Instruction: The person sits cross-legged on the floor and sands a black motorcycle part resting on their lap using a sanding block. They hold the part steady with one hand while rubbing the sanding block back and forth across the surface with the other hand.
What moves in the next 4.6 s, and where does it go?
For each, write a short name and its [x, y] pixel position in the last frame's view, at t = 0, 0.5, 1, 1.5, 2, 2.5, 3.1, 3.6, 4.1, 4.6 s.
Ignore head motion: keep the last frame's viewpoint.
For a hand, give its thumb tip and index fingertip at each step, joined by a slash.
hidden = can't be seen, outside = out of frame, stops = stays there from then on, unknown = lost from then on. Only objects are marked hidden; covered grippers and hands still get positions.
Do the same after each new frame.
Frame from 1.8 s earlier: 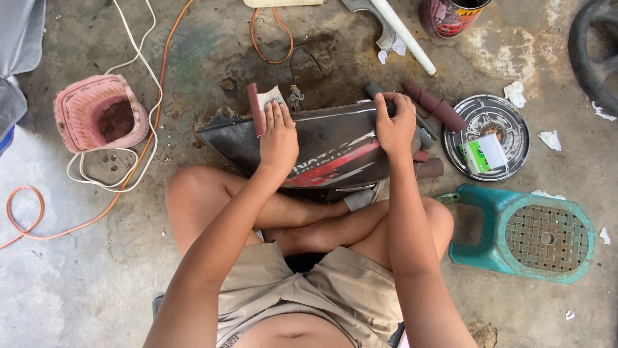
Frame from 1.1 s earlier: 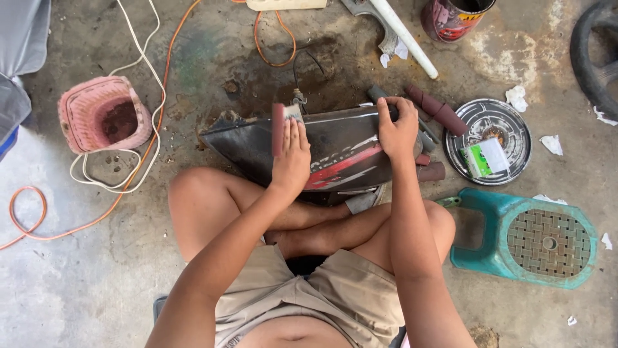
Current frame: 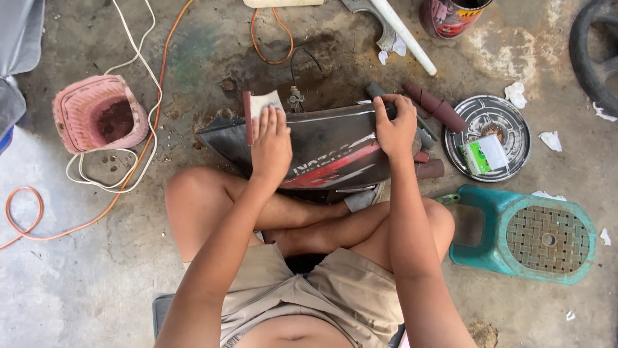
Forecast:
maroon sandpaper sheet with pale backing: [262, 113] [285, 129] [257, 116] [279, 122] [261, 109] [243, 107] [280, 120] [282, 122] [281, 119] [264, 111]
left hand: [289, 129]/[279, 110] [306, 149]/[300, 128] [310, 142]/[280, 113] [330, 155]/[296, 121] [301, 138]/[283, 108] [258, 112]/[258, 97] [301, 141]/[295, 118] [306, 141]/[302, 118] [303, 141]/[299, 118] [287, 131]/[281, 111]

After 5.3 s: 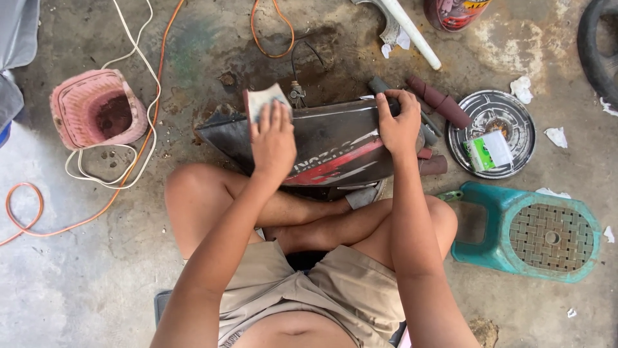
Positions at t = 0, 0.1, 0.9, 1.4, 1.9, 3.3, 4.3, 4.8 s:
maroon sandpaper sheet with pale backing: [266, 106] [270, 109] [277, 115] [292, 121] [286, 117] [278, 110] [279, 107] [270, 101]
left hand: [290, 127]/[285, 106] [294, 131]/[288, 108] [301, 133]/[295, 113] [315, 141]/[309, 119] [322, 140]/[303, 115] [305, 126]/[304, 113] [304, 127]/[305, 113] [296, 116]/[295, 103]

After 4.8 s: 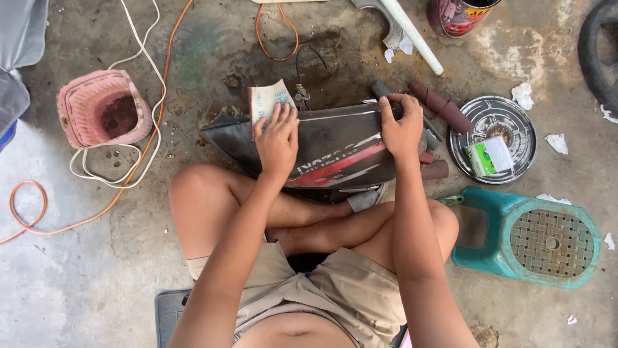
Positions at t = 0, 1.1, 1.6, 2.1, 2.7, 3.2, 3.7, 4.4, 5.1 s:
maroon sandpaper sheet with pale backing: [271, 105] [275, 110] [272, 108] [260, 106] [266, 113] [260, 113] [262, 109] [260, 116] [289, 118]
left hand: [298, 120]/[297, 108] [302, 127]/[302, 117] [298, 126]/[297, 114] [288, 123]/[286, 109] [294, 129]/[294, 116] [290, 126]/[289, 112] [293, 124]/[294, 111] [290, 130]/[291, 117] [321, 131]/[319, 116]

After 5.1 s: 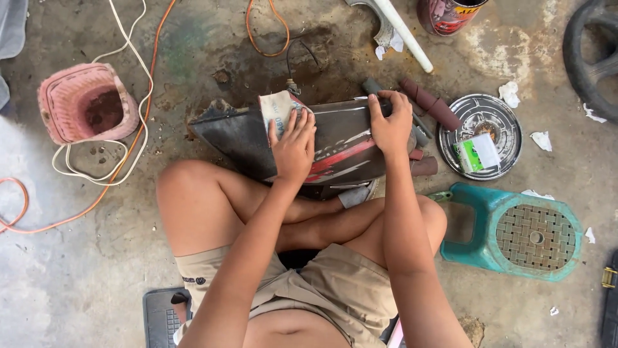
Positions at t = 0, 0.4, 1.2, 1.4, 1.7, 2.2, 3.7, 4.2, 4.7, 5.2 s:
maroon sandpaper sheet with pale backing: [283, 114] [264, 106] [270, 107] [265, 103] [269, 106] [264, 105] [280, 112] [260, 102] [271, 108] [268, 105]
left hand: [314, 127]/[313, 112] [297, 123]/[296, 108] [297, 127]/[298, 112] [289, 121]/[291, 105] [294, 125]/[296, 110] [289, 124]/[291, 110] [330, 145]/[305, 113] [314, 134]/[286, 104] [319, 147]/[294, 113] [321, 138]/[292, 108]

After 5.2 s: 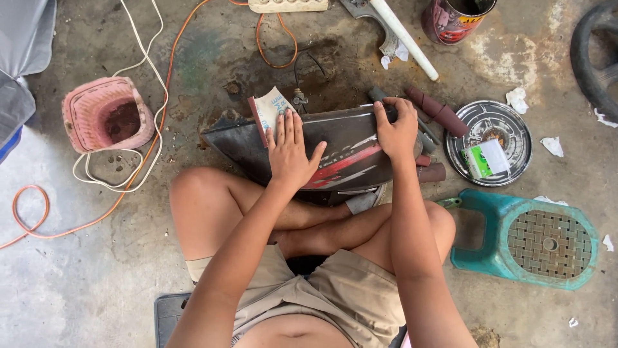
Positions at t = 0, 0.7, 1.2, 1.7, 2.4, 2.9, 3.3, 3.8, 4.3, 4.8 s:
maroon sandpaper sheet with pale backing: [272, 112] [266, 109] [274, 113] [293, 119] [279, 112] [289, 118] [288, 118] [282, 114] [287, 116] [280, 113]
left hand: [325, 144]/[296, 115] [317, 138]/[290, 110] [322, 142]/[299, 115] [342, 151]/[316, 121] [327, 139]/[296, 112] [341, 151]/[306, 119] [339, 152]/[305, 121] [328, 142]/[300, 115] [339, 147]/[306, 119] [332, 143]/[301, 116]

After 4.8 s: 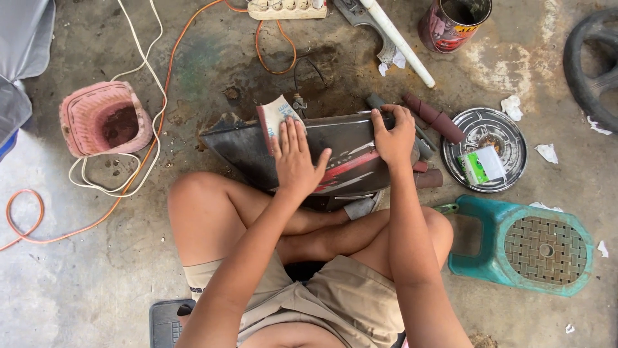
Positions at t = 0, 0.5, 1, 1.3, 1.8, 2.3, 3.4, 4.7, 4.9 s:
maroon sandpaper sheet with pale backing: [279, 120] [289, 124] [281, 121] [281, 121] [291, 126] [293, 126] [287, 123] [299, 127] [290, 125]
left hand: [330, 149]/[299, 122] [334, 158]/[309, 127] [333, 152]/[303, 122] [331, 148]/[301, 121] [336, 152]/[309, 125] [342, 162]/[313, 129] [336, 151]/[307, 123] [343, 166]/[318, 131] [340, 159]/[311, 127]

